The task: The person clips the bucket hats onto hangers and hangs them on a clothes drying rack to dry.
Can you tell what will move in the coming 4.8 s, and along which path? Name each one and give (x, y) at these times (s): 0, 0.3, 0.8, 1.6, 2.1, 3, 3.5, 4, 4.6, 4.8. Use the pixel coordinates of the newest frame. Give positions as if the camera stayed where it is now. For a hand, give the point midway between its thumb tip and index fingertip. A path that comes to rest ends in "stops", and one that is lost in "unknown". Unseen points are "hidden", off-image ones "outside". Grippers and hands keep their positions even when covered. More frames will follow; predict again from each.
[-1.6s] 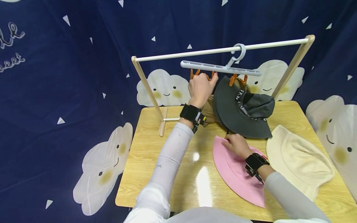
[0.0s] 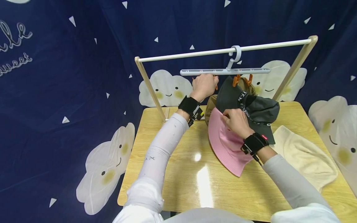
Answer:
pink bucket hat: (229, 143) (226, 135) (224, 127) (224, 123) (221, 124) (214, 115) (217, 114) (223, 112) stops
left hand: (217, 82) (217, 82) (217, 83) (217, 83) (215, 83) (215, 85) (213, 90) (208, 87) (205, 88) (205, 87)
right hand: (223, 117) (223, 111) (220, 103) (221, 95) (221, 91) (218, 98) (229, 113) (252, 118) (289, 121) (290, 127)

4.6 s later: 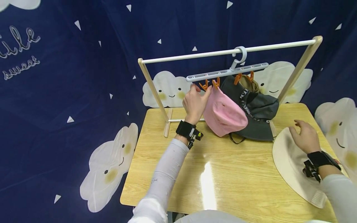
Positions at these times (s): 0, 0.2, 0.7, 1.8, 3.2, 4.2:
cream bucket hat: (300, 168) (300, 168) (301, 160) (298, 164) (274, 158) (232, 144)
right hand: (294, 123) (295, 129) (294, 135) (292, 142) (267, 134) (238, 117)

